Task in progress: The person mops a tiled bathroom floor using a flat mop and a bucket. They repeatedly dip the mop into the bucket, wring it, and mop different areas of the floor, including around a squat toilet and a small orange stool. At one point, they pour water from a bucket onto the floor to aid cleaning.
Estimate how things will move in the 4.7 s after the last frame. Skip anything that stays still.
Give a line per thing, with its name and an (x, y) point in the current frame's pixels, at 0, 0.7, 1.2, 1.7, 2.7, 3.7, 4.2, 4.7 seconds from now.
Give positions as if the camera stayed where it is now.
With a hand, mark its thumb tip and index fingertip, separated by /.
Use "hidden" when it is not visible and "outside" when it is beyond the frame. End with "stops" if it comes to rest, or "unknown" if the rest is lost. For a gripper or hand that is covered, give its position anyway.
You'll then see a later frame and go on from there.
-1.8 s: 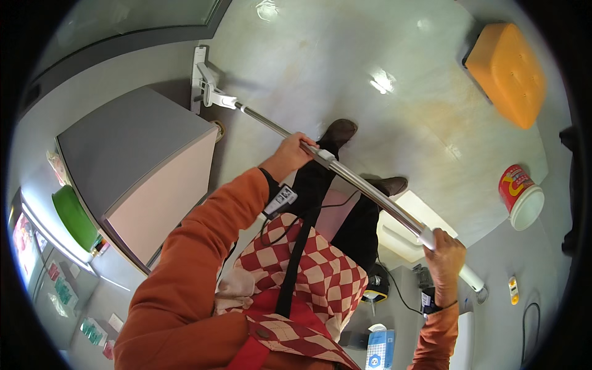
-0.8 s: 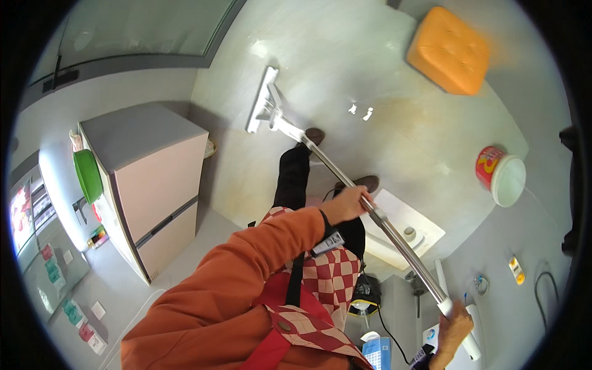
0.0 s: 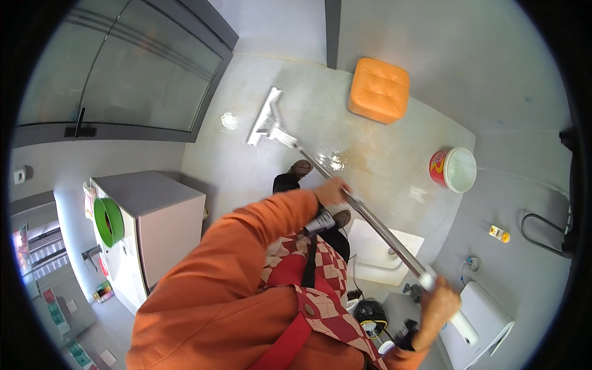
white sponge mop with metal handle: (352, 200) (309, 188) (361, 208) (296, 169) (406, 254) (400, 297) (397, 328) (399, 293)
left hand: (347, 202)/(348, 193) (313, 193)/(313, 188) (361, 210)/(360, 212) (290, 177)/(291, 171) (384, 247)/(384, 242) (395, 281)/(394, 285) (382, 336)/(383, 337) (391, 278)/(390, 281)
right hand: (436, 291)/(437, 287) (375, 288)/(383, 277) (448, 316)/(455, 311) (375, 239)/(375, 235) (453, 337)/(455, 332) outside outside outside

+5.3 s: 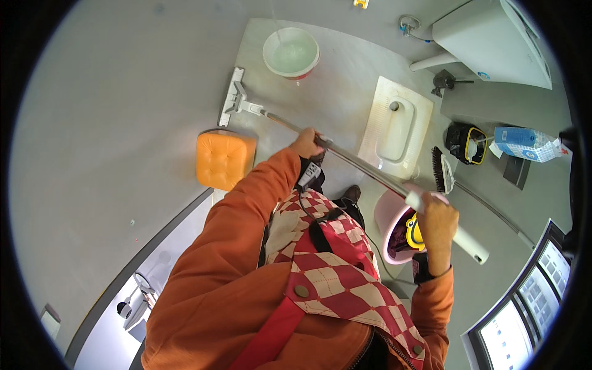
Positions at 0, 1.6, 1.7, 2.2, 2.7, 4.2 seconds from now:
white sponge mop with metal handle: (328, 145) (448, 209) (436, 191) (406, 166) (396, 170) (437, 226)
left hand: (323, 137)/(323, 138) (436, 198)/(435, 197) (425, 181)/(424, 181) (392, 160)/(391, 161) (383, 163)/(384, 163) (420, 213)/(421, 214)
right hand: (428, 209)/(429, 205) (473, 293)/(477, 291) (461, 282)/(466, 279) (435, 260)/(443, 258) (417, 282)/(430, 276) (441, 318)/(447, 314)

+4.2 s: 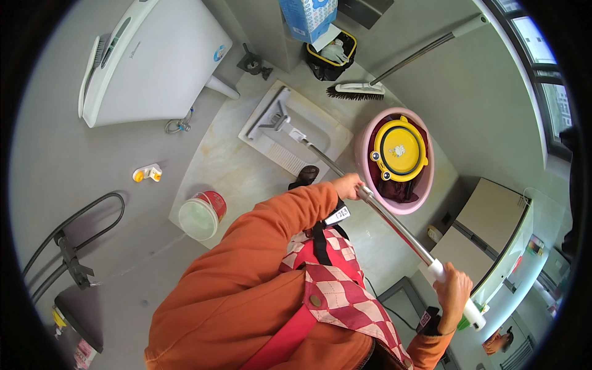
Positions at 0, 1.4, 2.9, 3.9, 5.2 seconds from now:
white sponge mop with metal handle: (365, 194) (344, 262) (379, 296) (391, 263) (358, 252)
left hand: (360, 181)/(361, 180) (335, 235)/(337, 234) (373, 281)/(373, 281) (378, 245)/(379, 246) (350, 236)/(350, 237)
right hand: (441, 283)/(447, 272) (342, 336)/(350, 334) (399, 344)/(404, 344) (421, 312)/(425, 311) (388, 308)/(393, 306)

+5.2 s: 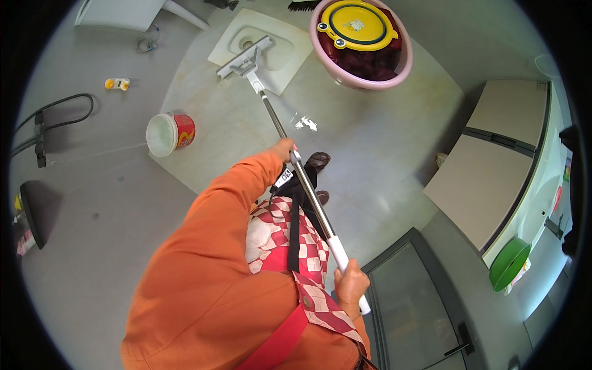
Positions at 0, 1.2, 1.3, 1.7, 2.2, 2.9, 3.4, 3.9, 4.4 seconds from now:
white sponge mop with metal handle: (297, 162) (305, 171) (291, 146) (278, 131) (258, 107) (235, 93) (236, 102) (232, 105) (257, 169)
left hand: (299, 150)/(298, 151) (305, 154)/(305, 162) (288, 119)/(287, 124) (282, 85)/(276, 95) (270, 57)/(255, 67) (254, 53)/(241, 46) (247, 73)/(240, 61) (231, 40)/(232, 42) (256, 83)/(256, 102)
right hand: (342, 273)/(352, 271) (342, 306)/(352, 307) (329, 303)/(340, 305) (297, 325)/(314, 336) (271, 324)/(288, 331) (226, 291)/(236, 299) (220, 268)/(231, 283) (229, 314)/(240, 325) (273, 332)/(287, 340)

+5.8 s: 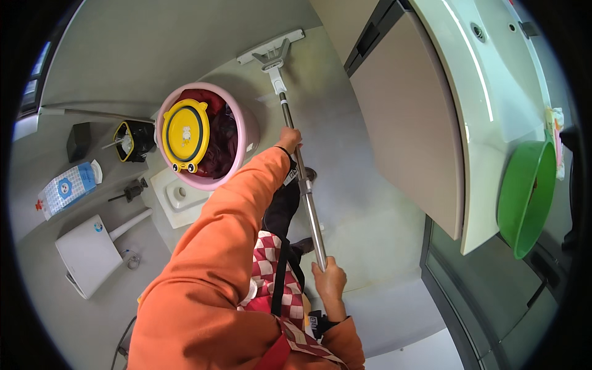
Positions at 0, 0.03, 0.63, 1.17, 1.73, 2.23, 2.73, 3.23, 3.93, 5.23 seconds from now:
white sponge mop with metal handle: (299, 159) (298, 160) (338, 243) (287, 169) (333, 238) (338, 160) (335, 162) (320, 273) (284, 234) (268, 273)
left hand: (299, 131)/(298, 135) (297, 132)/(296, 136) (347, 253)/(342, 253) (287, 145)/(287, 148) (341, 247)/(341, 249) (346, 164)/(346, 168) (340, 150)/(340, 154) (324, 276)/(324, 277) (287, 203)/(287, 210) (269, 259)/(266, 263)
right hand: (316, 268)/(327, 272) (314, 267)/(324, 270) (344, 363)/(350, 365) (317, 273)/(327, 274) (345, 360)/(353, 361) (364, 294)/(372, 298) (340, 282)/(349, 284) outside (284, 330)/(294, 329) (227, 341)/(232, 346)

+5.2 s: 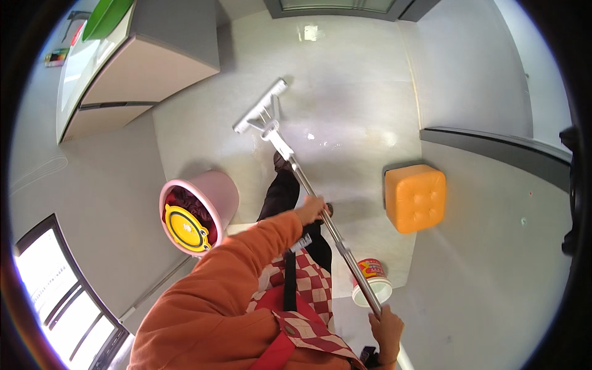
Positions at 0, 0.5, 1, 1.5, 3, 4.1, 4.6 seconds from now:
white sponge mop with metal handle: (320, 209) (324, 216) (314, 158) (339, 169) (361, 191) (352, 124) (339, 198)
left hand: (323, 200)/(325, 205) (323, 206)/(322, 212) (273, 148)/(270, 148) (308, 161)/(307, 161) (351, 175)/(354, 180) (333, 108)/(334, 110) (347, 207)/(343, 208)
right hand: (371, 316)/(383, 315) (393, 318)/(401, 317) (410, 201)/(410, 204) (433, 229)/(440, 224) (445, 260)/(450, 264) (428, 218)/(439, 218) (375, 326)/(384, 329)

